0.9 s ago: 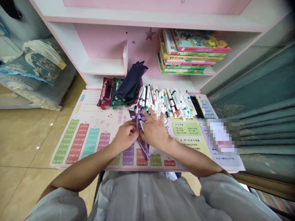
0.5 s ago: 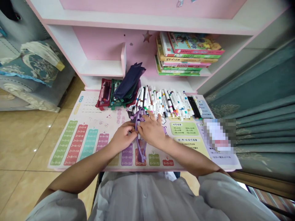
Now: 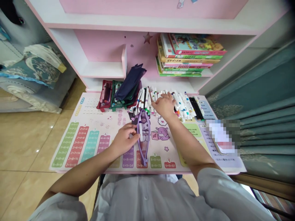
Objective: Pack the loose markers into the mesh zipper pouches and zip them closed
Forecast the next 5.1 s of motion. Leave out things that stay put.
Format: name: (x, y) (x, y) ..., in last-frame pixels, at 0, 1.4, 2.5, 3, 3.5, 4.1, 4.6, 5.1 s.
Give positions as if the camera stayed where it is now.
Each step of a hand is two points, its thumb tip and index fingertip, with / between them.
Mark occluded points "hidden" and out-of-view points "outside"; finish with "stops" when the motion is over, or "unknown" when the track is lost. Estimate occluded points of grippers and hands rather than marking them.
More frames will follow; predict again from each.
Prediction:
thin red pencil: hidden (150, 132) (142, 142) hidden hidden hidden hidden hidden
white marker with lilac band: hidden hidden hidden hidden (150, 104) (143, 124) (139, 125) (140, 127)
left hand: (139, 134)/(136, 139) (138, 134)/(135, 139) (136, 135)/(135, 140) (136, 135)/(135, 140) (136, 136)/(134, 138) (135, 133)/(134, 138) (134, 133)/(133, 134) (134, 129)/(132, 135)
right hand: (153, 102)/(154, 104) (153, 141)/(153, 143) (146, 103)/(149, 105) (147, 106)/(150, 105) (155, 114)/(157, 121) (142, 132)/(144, 132) (138, 140)/(140, 131) (145, 100)/(147, 102)

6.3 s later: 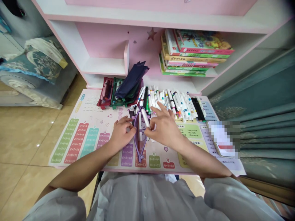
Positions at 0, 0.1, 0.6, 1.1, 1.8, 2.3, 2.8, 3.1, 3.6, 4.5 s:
white marker: (146, 118) (144, 124) (139, 131) (139, 133) (139, 133) (139, 133) hidden hidden hidden hidden
black marker with green cap: (146, 97) (146, 97) (146, 97) (146, 97) (146, 97) (147, 100) (144, 132) (140, 130) (142, 130) (142, 130)
right hand: (148, 128)/(152, 133) (147, 133)/(149, 137) (139, 129)/(140, 130) (145, 100)/(148, 100) (141, 98)/(148, 94) (146, 99)/(149, 99) (140, 129)/(143, 127) (138, 126)/(141, 126) (142, 100)/(144, 100) (151, 129)/(152, 135)

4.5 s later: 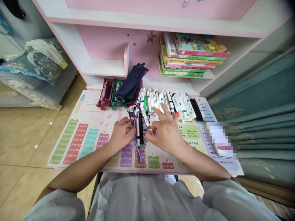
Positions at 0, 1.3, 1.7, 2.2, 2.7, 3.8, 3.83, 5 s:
white marker with brown band: (145, 118) (139, 130) (139, 130) (139, 130) hidden hidden hidden hidden
white marker with purple band: hidden hidden hidden (146, 123) (141, 122) (144, 129) stops
right hand: (150, 130)/(152, 135) (148, 107)/(151, 106) (149, 107)/(151, 107) (146, 130)/(148, 129) (138, 130)/(140, 127) (151, 103)/(153, 101) (151, 102)/(153, 101) (143, 132)/(144, 129)

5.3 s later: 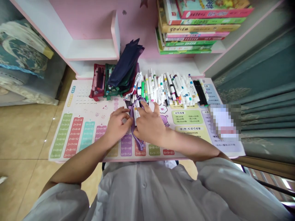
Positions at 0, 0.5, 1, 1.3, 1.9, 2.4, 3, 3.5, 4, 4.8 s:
white marker with olive band: hidden hidden hidden hidden (152, 103) (140, 117) (136, 116) (135, 118) stops
bright green marker: (143, 89) (143, 89) (143, 89) (143, 89) (143, 89) (143, 89) (143, 89) (143, 89) (143, 89) (140, 113)
right hand: (135, 126)/(135, 119) (141, 105)/(143, 107) (151, 82)/(156, 81) (155, 84)/(159, 81) (159, 115)/(159, 119) (142, 126)/(142, 122) (137, 126)/(136, 123) (144, 93)/(146, 95) (141, 97)/(144, 96) (140, 120)/(142, 120)

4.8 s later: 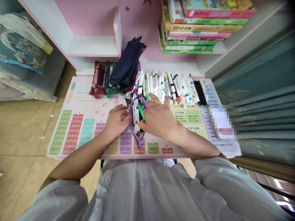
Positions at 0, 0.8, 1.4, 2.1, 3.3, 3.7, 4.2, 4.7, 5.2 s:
purple mesh zipper pouch: (138, 120) (136, 122) (132, 127) (141, 114) (145, 115) (144, 115) stops
bright green marker: (141, 111) (141, 115) (139, 121) (146, 112) hidden hidden hidden hidden hidden
left hand: (129, 116)/(129, 120) (125, 117)/(128, 119) (127, 116)/(132, 119) (123, 116)/(123, 117) (123, 117)/(123, 119) stops
right hand: (141, 118)/(143, 118) (156, 107)/(143, 108) (145, 113)/(146, 118) (159, 111)/(159, 116) (126, 119)/(129, 119) (128, 115)/(131, 121) (130, 113)/(132, 117) (132, 113)/(134, 117) (135, 112)/(135, 116)

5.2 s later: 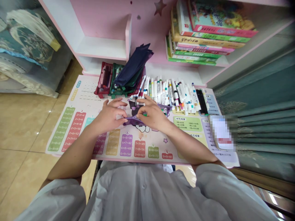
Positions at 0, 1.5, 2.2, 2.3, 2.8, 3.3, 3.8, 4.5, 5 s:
left hand: (126, 119)/(126, 120) (124, 118)/(123, 119) (122, 117)/(123, 119) (122, 117)/(122, 119) (122, 117)/(122, 118) (121, 116)/(121, 117) (121, 117)/(120, 117) (120, 116)/(120, 117) (118, 115)/(118, 116)
right hand: (138, 114)/(139, 119) (144, 113)/(144, 118) (147, 113)/(147, 118) (147, 113)/(147, 118) (150, 112)/(151, 117) (154, 112)/(154, 116) (156, 112)/(156, 117) (158, 112)/(159, 116) (160, 111)/(162, 114)

